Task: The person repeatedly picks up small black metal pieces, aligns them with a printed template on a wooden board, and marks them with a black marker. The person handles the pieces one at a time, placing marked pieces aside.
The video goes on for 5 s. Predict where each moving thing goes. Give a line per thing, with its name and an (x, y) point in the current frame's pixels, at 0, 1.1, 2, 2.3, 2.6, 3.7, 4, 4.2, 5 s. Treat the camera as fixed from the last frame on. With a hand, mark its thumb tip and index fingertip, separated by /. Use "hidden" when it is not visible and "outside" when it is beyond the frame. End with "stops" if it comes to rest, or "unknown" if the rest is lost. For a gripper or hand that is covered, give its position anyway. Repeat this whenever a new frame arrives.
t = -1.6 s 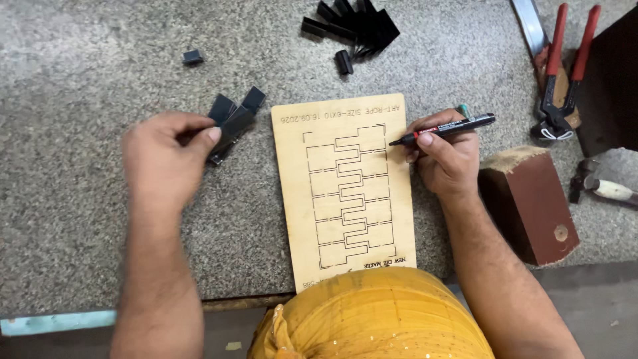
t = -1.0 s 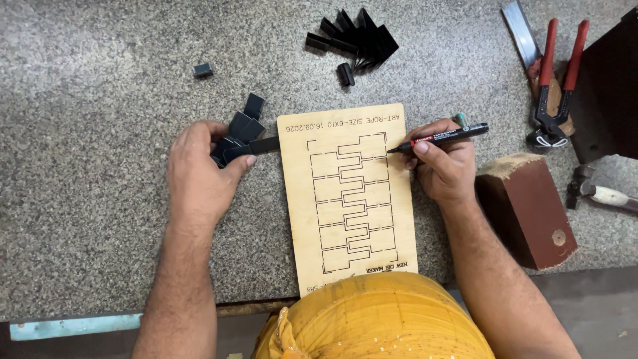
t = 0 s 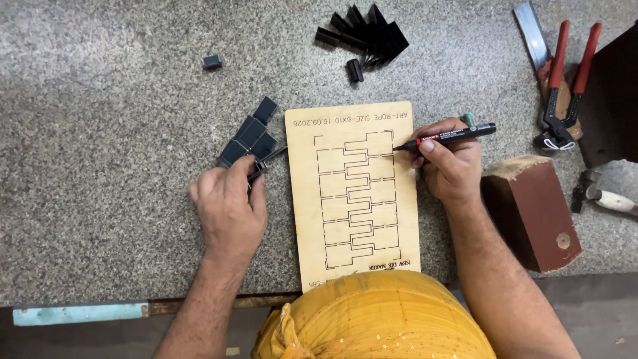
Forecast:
black permanent marker: (446, 138) (446, 135) (399, 141) (313, 111) (265, 100) (263, 107) (259, 131) (261, 145) (381, 171)
small stack of bent metal strips: (250, 143) (248, 164) (245, 169) (244, 150) (242, 145) (250, 145) (250, 153) (251, 166) (260, 198)
left hand: (262, 180)/(251, 158) (252, 199)/(232, 183) (259, 193)/(245, 189) (235, 170)/(225, 162) (235, 162)/(222, 151) (257, 160)/(234, 137) (235, 170)/(228, 153) (243, 184)/(230, 159) (277, 222)/(254, 200)
right hand: (428, 144)/(430, 135) (427, 142)/(430, 134) (381, 149)/(383, 133) (291, 126)/(288, 99) (255, 124)/(242, 93) (258, 132)/(234, 104) (254, 155)/(238, 137) (253, 165)/(237, 148) (361, 188)/(361, 162)

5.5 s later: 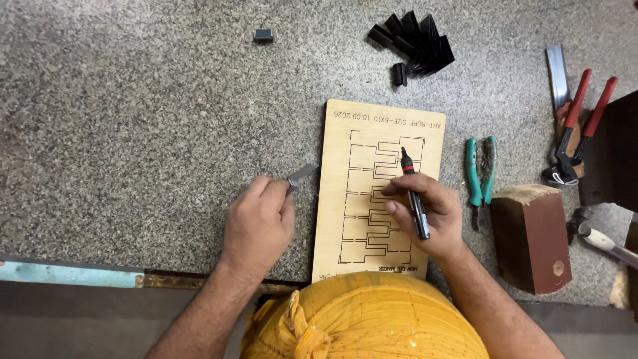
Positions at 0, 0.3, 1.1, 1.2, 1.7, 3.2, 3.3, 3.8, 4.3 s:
black permanent marker: (415, 193) (434, 193) (493, 94) (478, 75) (476, 44) (468, 178) (473, 181) (473, 192) (478, 201)
small stack of bent metal strips: (293, 182) (230, 152) (215, 141) stops
pile of black bent metal strips: (419, 44) (419, 44) (419, 44) (419, 44) (438, 53) (450, 71) stops
bent black metal strip: hidden hidden hidden hidden hidden (418, 73) (421, 76) (429, 148) (437, 155)
left hand: (289, 198)/(285, 191) (233, 165)/(226, 155) (240, 167)/(197, 140) (266, 172)/(238, 146) (323, 176)/(314, 160) (389, 65)/(396, 68) (402, 75)/(399, 73) (415, 156)/(427, 136) (432, 159)/(454, 136)
right hand: (390, 206)/(395, 183) (406, 202)/(416, 179) (444, 99)/(490, 73) (420, 80)/(477, 49) (442, 70)/(476, 25) (441, 177)/(463, 160) (444, 181)/(468, 161) (447, 190)/(468, 173) (454, 198)/(472, 181)

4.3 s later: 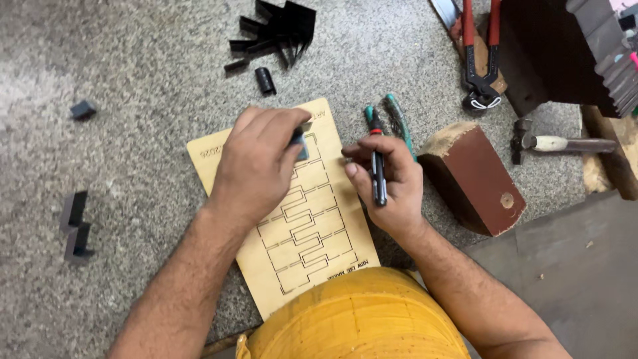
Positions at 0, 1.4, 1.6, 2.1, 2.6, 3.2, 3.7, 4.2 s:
black permanent marker: (377, 160) (377, 180) (377, 179) (358, 176) (353, 176) (353, 177) (376, 171) (381, 168)
bent black metal strip: (300, 141) (317, 140) (317, 140) (315, 138) (315, 138) (316, 140) (315, 138) (300, 142)
left hand: (301, 145)/(304, 115) (303, 139)/(308, 128) (303, 139)/(308, 127) (303, 139)/(308, 127) (303, 142)/(308, 127) (303, 142)/(309, 129) (307, 136)/(314, 116) (285, 132)/(283, 113)
right hand: (353, 166)/(363, 141) (361, 181)/(364, 167) (359, 179)/(363, 165) (337, 168)/(349, 155) (332, 166)/(344, 153) (332, 168)/(345, 153) (355, 168)/(365, 156) (366, 166)/(370, 157)

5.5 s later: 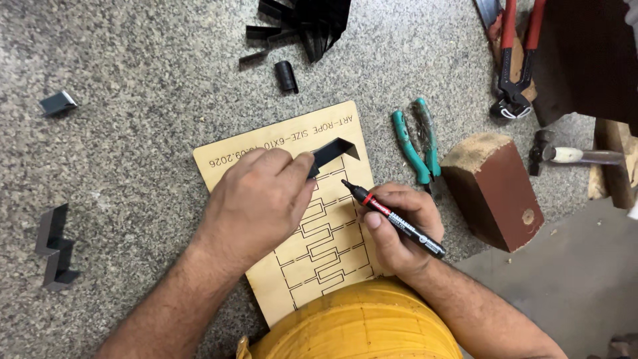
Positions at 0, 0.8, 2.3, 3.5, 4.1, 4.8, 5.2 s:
black permanent marker: (395, 219) (387, 215) (367, 202) (392, 225) (389, 222) (395, 221) (394, 218)
bent black metal strip: (321, 158) (319, 165) (319, 167) (302, 163) (169, 110) (165, 105) (165, 105)
bent black metal strip: hidden hidden hidden hidden hidden (324, 127) (320, 157)
left hand: (313, 186)/(308, 158) (309, 188)/(307, 164) (307, 189)/(307, 164) (288, 184)/(286, 162) (191, 136)/(141, 113) (287, 136)/(294, 128) (316, 184)/(303, 150)
right hand: (372, 213)/(386, 199) (365, 209)/(377, 196) (341, 191)/(356, 179) (368, 219)/(379, 207) (366, 218)/(373, 206) (370, 218)/(379, 204) (370, 216)/(378, 201)

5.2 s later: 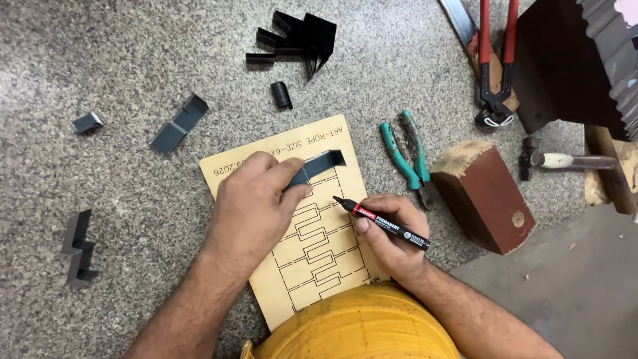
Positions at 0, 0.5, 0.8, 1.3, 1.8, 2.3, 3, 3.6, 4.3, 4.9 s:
black permanent marker: (383, 222) (377, 215) (367, 209) (353, 201) (353, 200) (368, 207) (390, 218) (385, 209) stops
bent black metal strip: (312, 168) (310, 167) (308, 170) (307, 171) (307, 171) (307, 170) (326, 187) (328, 173) (335, 169) (335, 169)
left hand: (309, 192)/(297, 162) (302, 189)/(295, 167) (301, 189)/(297, 166) (301, 189)/(297, 167) (301, 188)/(296, 167) (301, 190)/(295, 166) (322, 187)/(328, 168) (316, 169)/(320, 163) (324, 164)/(326, 160) (322, 166)/(327, 161)
right hand: (361, 221)/(367, 208) (354, 210)/(365, 196) (343, 202)/(354, 188) (330, 193)/(345, 181) (329, 191)/(344, 180) (341, 197)/(360, 188) (368, 214)/(383, 202) (362, 204)/(378, 194) (359, 199)/(376, 191) (358, 200)/(374, 189)

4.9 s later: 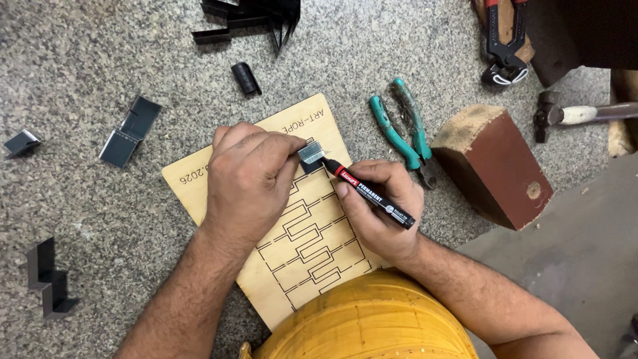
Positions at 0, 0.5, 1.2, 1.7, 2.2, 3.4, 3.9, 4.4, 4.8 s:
black permanent marker: (369, 192) (361, 198) (380, 185) (378, 188) (381, 186) (381, 183) (382, 181) (387, 180) (391, 186)
bent black metal strip: (311, 157) (311, 156) (200, 161) (144, 183) stops
bent black metal strip: hidden hidden hidden hidden hidden (268, 176) (263, 189) (305, 213) (304, 199)
bent black metal strip: hidden hidden hidden hidden hidden (270, 162) (265, 165) (252, 173) (252, 173)
left hand: (297, 154)/(301, 149) (298, 156)/(302, 148) (216, 163)/(203, 157) (196, 202)/(194, 186) (217, 42)/(231, 36) (255, 199)/(249, 191) (247, 214)/(248, 204) (301, 233)/(288, 206) (296, 224)/(288, 197)
right hand: (342, 188)/(358, 174) (334, 190)/(350, 177) (356, 181)/(369, 171) (355, 187)/(367, 174) (359, 184)/(369, 174) (357, 181)/(369, 170) (359, 180)/(371, 169) (370, 179)/(377, 168) (376, 186)/(382, 173)

